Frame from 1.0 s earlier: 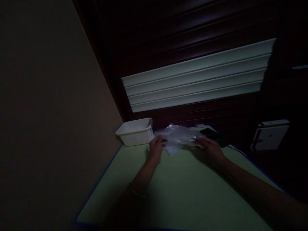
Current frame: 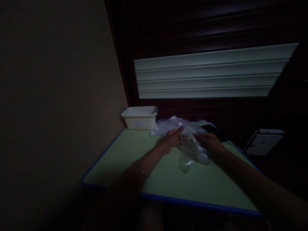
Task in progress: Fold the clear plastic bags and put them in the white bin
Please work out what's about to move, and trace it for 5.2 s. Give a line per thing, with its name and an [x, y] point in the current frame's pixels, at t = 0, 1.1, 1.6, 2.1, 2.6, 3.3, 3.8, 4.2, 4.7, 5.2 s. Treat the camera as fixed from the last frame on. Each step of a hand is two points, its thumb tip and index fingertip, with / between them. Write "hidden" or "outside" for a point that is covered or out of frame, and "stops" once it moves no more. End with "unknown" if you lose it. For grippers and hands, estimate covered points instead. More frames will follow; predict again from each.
clear plastic bag: [192, 150] [183, 158] [186, 144] [184, 149] [184, 157] [186, 158] [187, 159] [187, 159] [188, 160] [189, 162]
left hand: [185, 128]/[185, 132] [178, 137]/[180, 138] [170, 123]/[173, 130] [171, 136]/[171, 132] [165, 140]/[164, 137] [165, 140]/[164, 132] [170, 141]/[174, 133] [175, 143]/[176, 137] [178, 148]/[179, 145] [180, 147]/[181, 143]
right hand: [194, 136]/[193, 137] [193, 144]/[188, 135] [196, 134]/[196, 135] [195, 140]/[195, 141] [200, 154]/[205, 161] [198, 143]/[203, 145] [197, 146]/[195, 144] [195, 147]/[193, 146] [194, 146]/[198, 149] [190, 148]/[187, 147]

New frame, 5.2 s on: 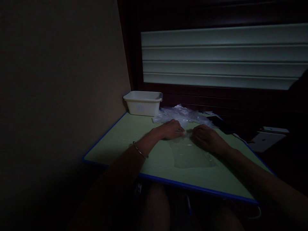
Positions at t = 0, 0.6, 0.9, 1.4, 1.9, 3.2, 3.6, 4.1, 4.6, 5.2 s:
clear plastic bag: [191, 150] [194, 152] [199, 152] [196, 154] [194, 157] [189, 155] [189, 155] [187, 156] [187, 156] [189, 157]
left hand: [184, 135]/[184, 132] [183, 141]/[187, 133] [188, 143]/[190, 136] [186, 129]/[187, 129] [177, 120]/[177, 118] [175, 123]/[176, 122] [171, 129]/[165, 126] [163, 135]/[163, 137] [167, 130]/[170, 127] [180, 127]/[177, 133]
right hand: [194, 137]/[191, 136] [198, 128]/[198, 126] [199, 128]/[199, 121] [196, 138]/[192, 137] [190, 146]/[182, 140] [189, 148]/[183, 141] [188, 149]/[180, 140] [187, 149]/[180, 140] [187, 149]/[179, 140] [190, 139]/[185, 134]

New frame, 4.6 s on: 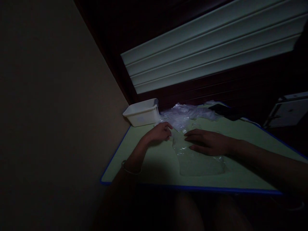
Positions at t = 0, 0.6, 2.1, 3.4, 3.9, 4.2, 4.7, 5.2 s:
clear plastic bag: [196, 155] [199, 156] [199, 158] [201, 159] stops
left hand: [169, 134]/[173, 130] [181, 128]/[181, 134] [176, 126]/[176, 129] [180, 130]/[181, 131] [180, 126]/[181, 126] [185, 126]/[181, 124] [184, 125]/[184, 126] [185, 126]/[186, 127]
right hand: [194, 148]/[184, 141] [194, 138]/[188, 134] [194, 142]/[187, 139] [201, 125]/[198, 124] [201, 127]/[201, 128] stops

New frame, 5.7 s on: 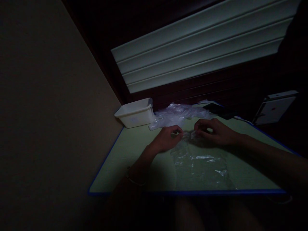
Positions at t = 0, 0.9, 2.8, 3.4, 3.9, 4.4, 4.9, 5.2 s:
left hand: [183, 135]/[184, 135] [182, 132]/[186, 133] [188, 151]/[197, 148] [186, 147]/[194, 142] [186, 146]/[192, 145] [187, 147]/[195, 145] [182, 143]/[189, 144] [179, 141]/[185, 143]

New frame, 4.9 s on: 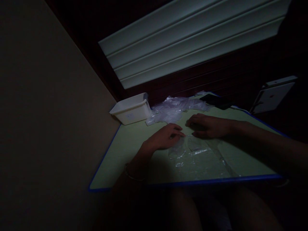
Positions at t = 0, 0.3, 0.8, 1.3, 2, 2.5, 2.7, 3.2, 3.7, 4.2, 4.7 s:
clear plastic bag: [197, 157] [197, 157] [197, 157] [197, 157] [198, 157] [192, 151] [194, 151] [186, 145] [194, 150] [189, 152] [196, 153]
left hand: [179, 137]/[186, 137] [176, 134]/[182, 136] [172, 134]/[179, 137] [174, 135]/[178, 134] [181, 138]/[186, 133] [186, 141]/[191, 137] [187, 143]/[191, 139] [187, 141]/[187, 140] [193, 144]/[192, 140] [193, 145]/[198, 146] [204, 167]/[207, 152]
right hand: [194, 135]/[187, 127] [195, 135]/[187, 127] [195, 135]/[187, 127] [194, 133]/[188, 126] [212, 132]/[221, 134] [206, 126]/[212, 127] stops

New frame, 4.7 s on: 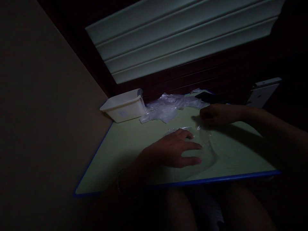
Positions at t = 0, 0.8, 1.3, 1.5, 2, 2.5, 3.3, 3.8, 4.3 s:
left hand: [200, 165]/[203, 150] [201, 173]/[206, 152] [201, 171]/[202, 151] [198, 152]/[194, 145] [193, 145]/[195, 139] [178, 132]/[186, 127] [170, 129]/[174, 130] [177, 127]/[176, 121] [177, 127]/[176, 119]
right hand: [204, 124]/[207, 123] [194, 118]/[192, 124] [192, 117]/[186, 122] [191, 118]/[186, 124] [190, 118]/[186, 124] [190, 121]/[187, 125] stops

